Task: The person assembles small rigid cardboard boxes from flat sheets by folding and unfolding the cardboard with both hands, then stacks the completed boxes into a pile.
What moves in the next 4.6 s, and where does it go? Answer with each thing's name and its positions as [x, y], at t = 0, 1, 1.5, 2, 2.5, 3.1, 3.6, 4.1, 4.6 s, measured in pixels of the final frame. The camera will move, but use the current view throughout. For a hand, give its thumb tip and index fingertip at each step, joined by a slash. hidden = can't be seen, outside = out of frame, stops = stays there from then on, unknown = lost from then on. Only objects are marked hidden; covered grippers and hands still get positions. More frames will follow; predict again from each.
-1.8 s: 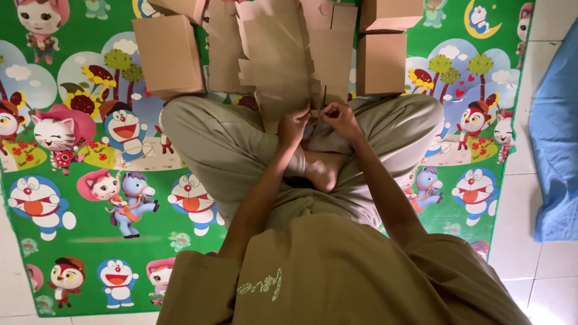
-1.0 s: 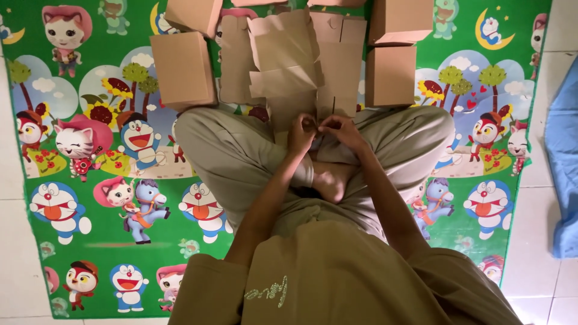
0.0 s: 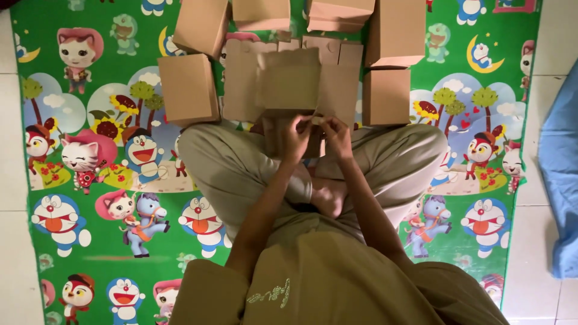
small brown cardboard box: [289, 99] [298, 114] [309, 90] [304, 92] [292, 103] [294, 100] [300, 97] stops
left hand: [313, 124]/[313, 118] [311, 129]/[307, 124] [312, 125]/[318, 112] [292, 130]/[293, 127] [294, 140]/[296, 137] [298, 128]/[300, 124] [314, 125]/[314, 121] [312, 126]/[316, 122] [309, 128]/[318, 123]
right hand: [321, 120]/[321, 124] [315, 133]/[317, 128] [335, 111]/[339, 109] [343, 69]/[347, 66] [307, 129]/[316, 137] [323, 132]/[323, 135] [318, 127]/[321, 130] [319, 128]/[323, 131] [314, 129]/[318, 130]

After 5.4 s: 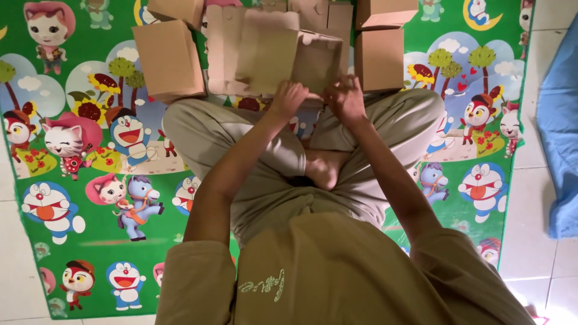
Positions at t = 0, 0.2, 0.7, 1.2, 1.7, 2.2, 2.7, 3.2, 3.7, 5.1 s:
small brown cardboard box: [291, 61] [286, 70] [289, 67] [287, 75] [279, 76] [291, 72] [292, 72] [313, 73] [295, 89] [293, 55]
left hand: [304, 91]/[300, 95] [300, 97]/[296, 106] [303, 98]/[296, 88] [306, 49]/[305, 56] [315, 69]/[316, 71] [304, 126]/[307, 110] [300, 79]/[297, 68] [309, 87]/[305, 80] [314, 98]/[309, 91] [325, 73]/[324, 56]
right hand: [317, 97]/[327, 94] [317, 105]/[322, 102] [310, 107]/[312, 95] [323, 70]/[328, 64] [326, 80]/[326, 79] [317, 40]/[334, 32] [328, 50]/[332, 47] [342, 76]/[342, 75] [315, 90]/[317, 87] [339, 59]/[345, 59]

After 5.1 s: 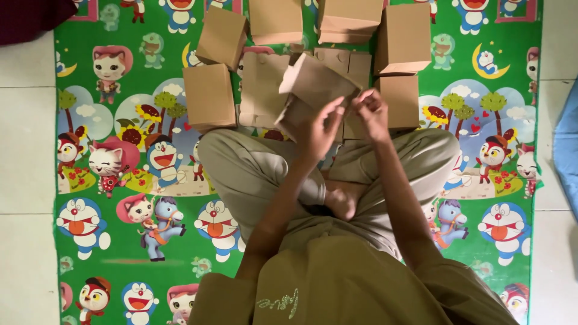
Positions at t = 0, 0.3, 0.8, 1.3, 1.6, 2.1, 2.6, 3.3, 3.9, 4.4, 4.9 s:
small brown cardboard box: [312, 95] [333, 109] [315, 118] [296, 95] [300, 103] [302, 106] [298, 107] [302, 109] [308, 107] [302, 102] [299, 100]
left hand: [339, 110]/[339, 96] [271, 123]/[270, 109] [283, 135]/[277, 133] [292, 149]/[289, 147] [298, 152]/[299, 151] [309, 150]/[305, 150] [313, 152]/[311, 145] [321, 156]/[322, 143] [305, 145]/[304, 146] [293, 112]/[265, 85] [267, 100]/[243, 104]
right hand: [352, 100]/[358, 100] [352, 62]/[348, 61] [301, 92]/[297, 82] [288, 146]/[294, 150] [300, 144]/[301, 149] [318, 147]/[312, 148] [315, 149]/[316, 151] [319, 145]/[319, 150] [350, 119]/[351, 124] [329, 134]/[331, 133] [335, 86]/[340, 85]

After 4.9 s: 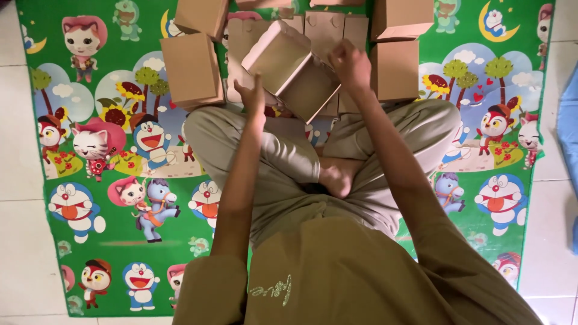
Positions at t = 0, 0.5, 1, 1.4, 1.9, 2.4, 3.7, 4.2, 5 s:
small brown cardboard box: [294, 72] [303, 70] [305, 91] [302, 92] [301, 95] [300, 83] outside stops
flat die-cut cardboard sheet: [321, 45] [321, 45] [321, 45] [321, 45] [321, 45] [321, 45] [321, 45] [321, 45] [294, 82]
left hand: [259, 74]/[235, 79] [278, 81]/[255, 57] [279, 117]/[288, 91] [291, 117]/[292, 107] [281, 114]/[267, 97] [266, 106]/[264, 93] [246, 31]/[223, 4] [274, 119]/[255, 94] [275, 114]/[264, 96]
right hand: [333, 55]/[338, 55] [335, 44]/[328, 37] [341, 78]/[334, 71] [332, 90]/[333, 86] [330, 97]/[330, 89] [332, 87]/[334, 79] outside/[313, 5] [339, 119]/[351, 107] [355, 106]/[358, 101]

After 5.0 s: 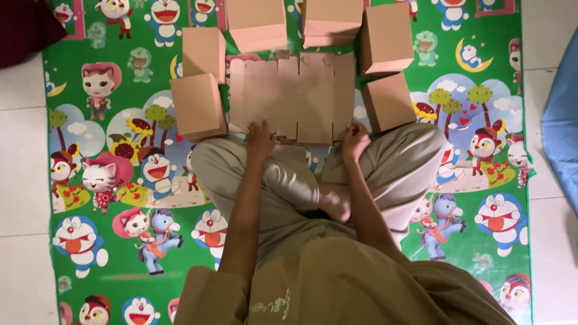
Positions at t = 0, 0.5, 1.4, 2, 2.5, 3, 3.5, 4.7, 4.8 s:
flat die-cut cardboard sheet: [292, 99] [287, 99] [275, 96] [278, 101] [273, 102] [252, 99] [256, 96] [271, 112] [271, 109]
left hand: [275, 136]/[264, 120] [292, 128]/[279, 110] [316, 158]/[315, 131] [323, 144]/[310, 122] [275, 130]/[270, 127] [295, 138]/[282, 120] [291, 137]/[286, 119] [248, 118]/[224, 113] [252, 120]/[228, 111]
right hand: [350, 125]/[353, 121] [318, 130]/[314, 120] [318, 119]/[328, 103] [315, 114]/[319, 115] [279, 115]/[283, 113] [284, 109]/[280, 94] [291, 110]/[282, 99] [296, 155]/[300, 127] [296, 152]/[299, 127]

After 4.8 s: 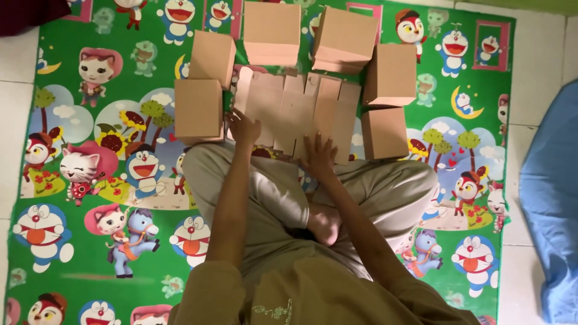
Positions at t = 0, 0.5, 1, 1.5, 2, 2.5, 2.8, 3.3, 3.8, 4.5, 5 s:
flat die-cut cardboard sheet: [286, 113] [282, 108] [285, 106] [287, 107] [289, 106] [300, 107] [302, 108] [300, 102] [299, 107] [304, 106] [297, 115]
left hand: [258, 121]/[234, 109] [249, 118]/[227, 101] [267, 129]/[249, 103] [249, 106]/[251, 87] [254, 104]/[238, 96] [281, 104]/[275, 90] [311, 112]/[299, 89] [306, 112]/[298, 95] [303, 122]/[281, 88] [259, 111]/[250, 117] [241, 114]/[238, 121]
right hand: [299, 158]/[305, 134] [294, 152]/[303, 130] [293, 151]/[302, 129] [295, 149]/[304, 128] [294, 147]/[305, 127] [293, 149]/[303, 128] [297, 156]/[307, 134] [293, 158]/[304, 136] [291, 153]/[305, 131] [345, 146]/[356, 133] [348, 160]/[350, 132]

